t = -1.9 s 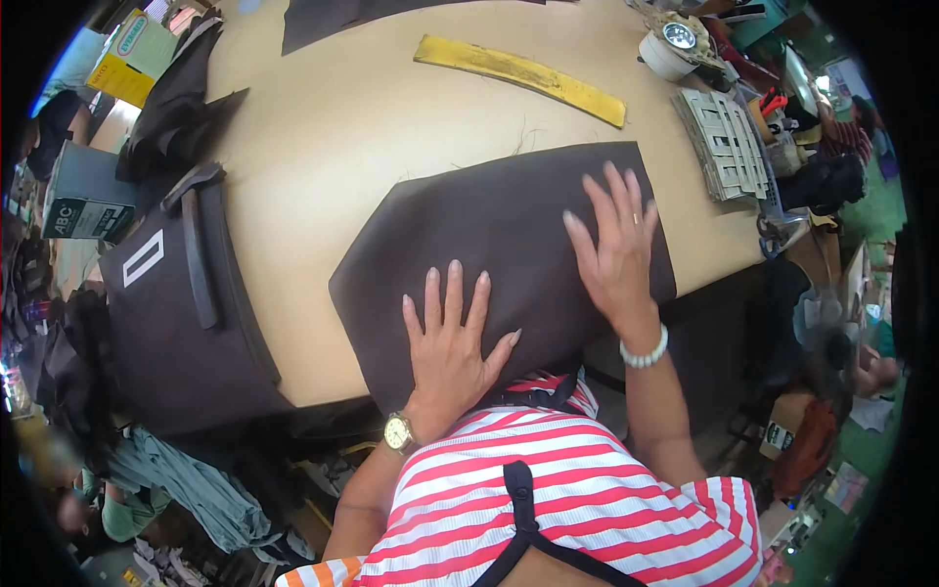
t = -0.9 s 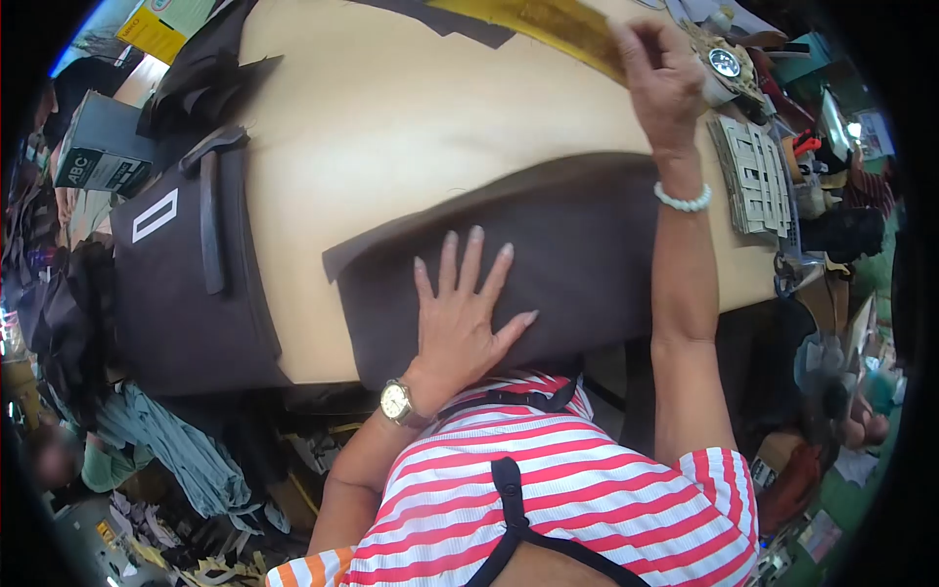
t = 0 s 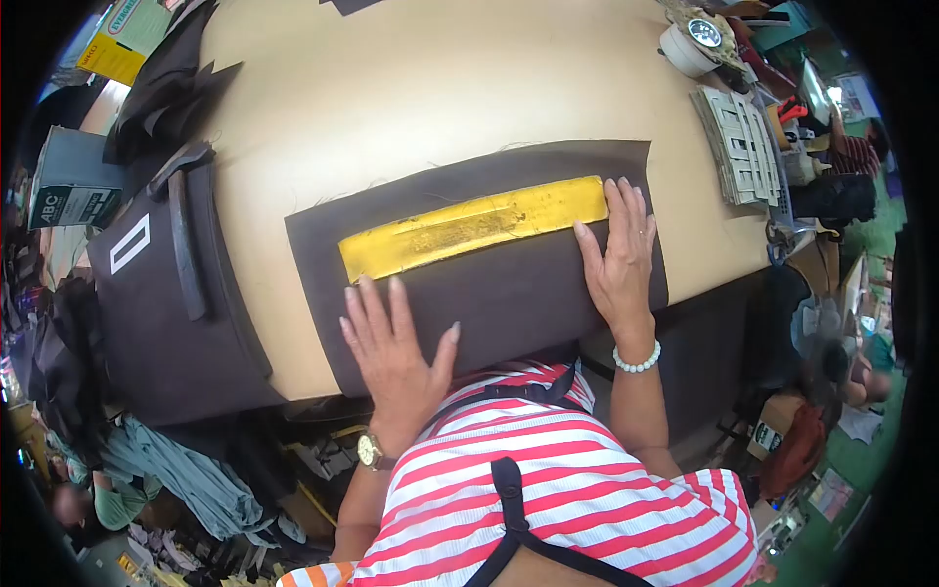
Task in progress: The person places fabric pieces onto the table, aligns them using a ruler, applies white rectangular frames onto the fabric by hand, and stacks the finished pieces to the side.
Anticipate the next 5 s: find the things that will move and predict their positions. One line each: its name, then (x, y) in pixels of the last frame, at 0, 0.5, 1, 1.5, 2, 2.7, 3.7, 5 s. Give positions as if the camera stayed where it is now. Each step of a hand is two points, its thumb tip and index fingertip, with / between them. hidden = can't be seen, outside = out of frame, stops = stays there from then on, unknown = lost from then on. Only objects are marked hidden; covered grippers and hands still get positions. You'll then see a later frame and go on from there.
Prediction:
yellow ruler: (475, 225) (476, 224) (479, 219) (477, 181) (476, 177) (471, 175) (477, 175) (498, 173)
left hand: (444, 331)/(393, 280) (403, 308)/(352, 265) (409, 305)/(354, 265) (385, 263)/(355, 223) (383, 260)/(370, 223) (383, 260)/(365, 224) (382, 260)/(366, 221) (395, 243)/(402, 196)
right hand: (580, 224)/(611, 185) (595, 228)/(614, 193) (594, 221)/(611, 186) (601, 201)/(603, 172) (585, 199)/(601, 160) (583, 199)/(599, 163) (581, 201)/(599, 164) (657, 153)/(659, 148)

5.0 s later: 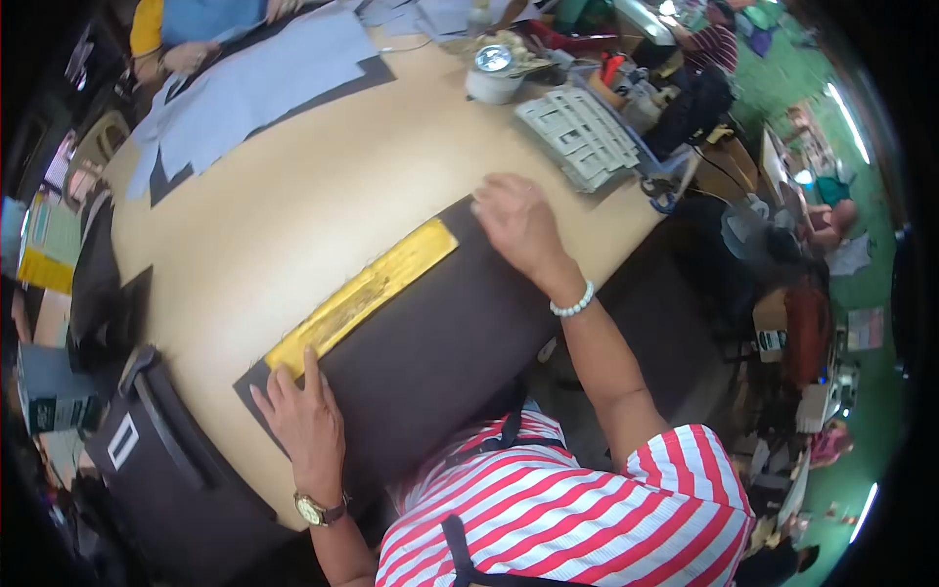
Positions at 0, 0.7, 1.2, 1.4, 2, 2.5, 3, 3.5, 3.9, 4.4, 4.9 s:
yellow ruler: (361, 296) (363, 295) (361, 293) (346, 297) (342, 309) (349, 302) stops
white rectangular frame: hidden (593, 116) (504, 138) (409, 300) (382, 334) stops
left hand: (315, 381)/(303, 345) (317, 382)/(305, 351) (308, 367)/(305, 352) (289, 356)/(294, 349) (315, 378)/(295, 352) (317, 378)/(295, 347) (315, 378)/(298, 349) (331, 406)/(334, 374) (320, 409)/(338, 373) (327, 413)/(339, 377) (324, 426)/(319, 403)
right hand: (484, 204)/(485, 196) (619, 146)/(619, 147) (560, 171)/(550, 150) (455, 267)/(446, 231) (421, 290)/(417, 276) (431, 290)/(434, 262) (434, 295)/(426, 279) (334, 435)/(323, 359) (423, 322)/(437, 260) (389, 384)/(384, 345) (381, 297)/(374, 266)

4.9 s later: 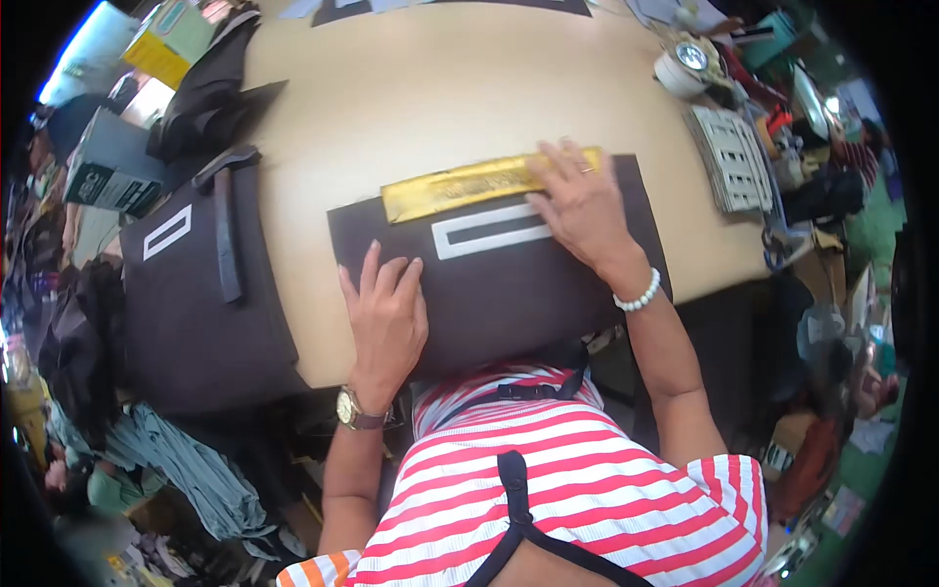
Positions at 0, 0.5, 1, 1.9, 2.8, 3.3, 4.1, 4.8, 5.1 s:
dark brown fabric piece: (499, 271) (501, 265) (281, 395) (214, 301) (211, 301) (206, 294) stops
yellow ruler: (493, 179) (575, 90) stops
white rectangular frame: (502, 227) (502, 227) (230, 354) (166, 232) (176, 224) stops
dark hammer: (225, 222) (225, 222) (225, 222) hidden (240, 165) (289, 180) (228, 230) stops
dark brown fabric piece: (712, 360) (712, 360) (712, 360) (712, 360) (712, 360) (712, 360) (712, 360) (712, 360) (744, 394)
left hand: (410, 289)/(417, 264) (372, 300)/(347, 284) (143, 445)/(139, 426) (138, 272)/(126, 259) (185, 218)/(158, 222) unknown
right hand: (530, 194)/(535, 165) (644, 211)/(667, 201) (394, 224)/(366, 194) (235, 213)/(224, 172) (241, 175)/(257, 142) (261, 154)/(272, 108) (349, 280)/(348, 249) (675, 342)/(688, 338) (710, 348)/(703, 349)

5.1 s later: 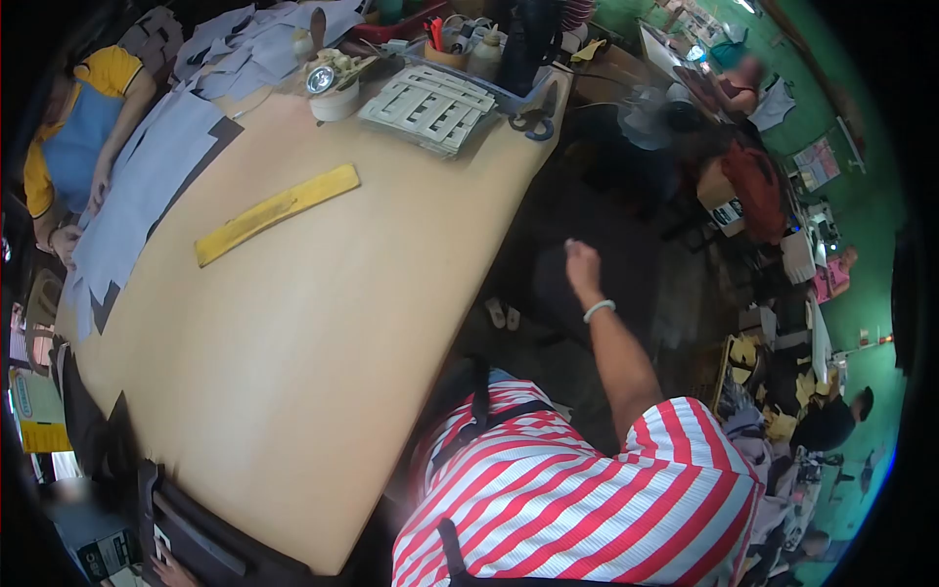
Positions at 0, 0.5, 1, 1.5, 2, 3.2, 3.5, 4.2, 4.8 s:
yellow ruler: (276, 210) (276, 210) (276, 210) (276, 210) (270, 209) (307, 372) (262, 341) stops
dark brown fabric piece: (599, 271) (336, 283) (290, 376) (307, 374) (328, 387) stops
left hand: (172, 553)/(145, 544) (236, 490)/(208, 460) (282, 485)/(247, 492) (414, 398)/(338, 365) (443, 418)/(371, 384) (303, 452)/(260, 453) (251, 426)/(223, 420) (256, 431)/(231, 425) (256, 430)/(232, 423)
right hand: (569, 242)/(566, 247) (299, 236)/(293, 244) (310, 342)/(293, 290) (420, 368)/(419, 310) (257, 225)/(258, 195) (363, 291)/(353, 261) (330, 256)/(318, 241) (331, 264)/(315, 246) (331, 265)/(318, 244)

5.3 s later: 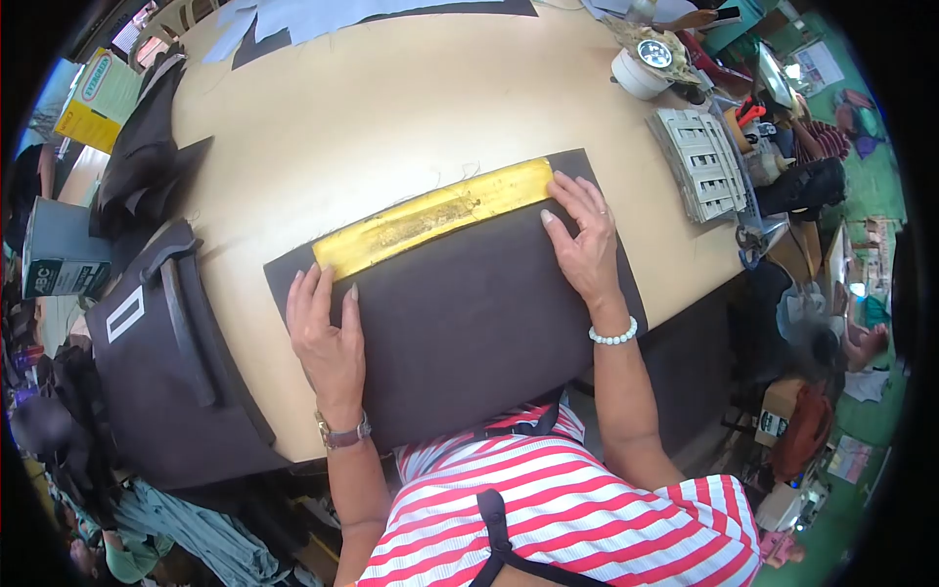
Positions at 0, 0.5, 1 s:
yellow ruler: (433, 214) (411, 224) (424, 219)
left hand: (347, 294)/(328, 267) (345, 294)/(330, 271) (357, 294)/(347, 253)

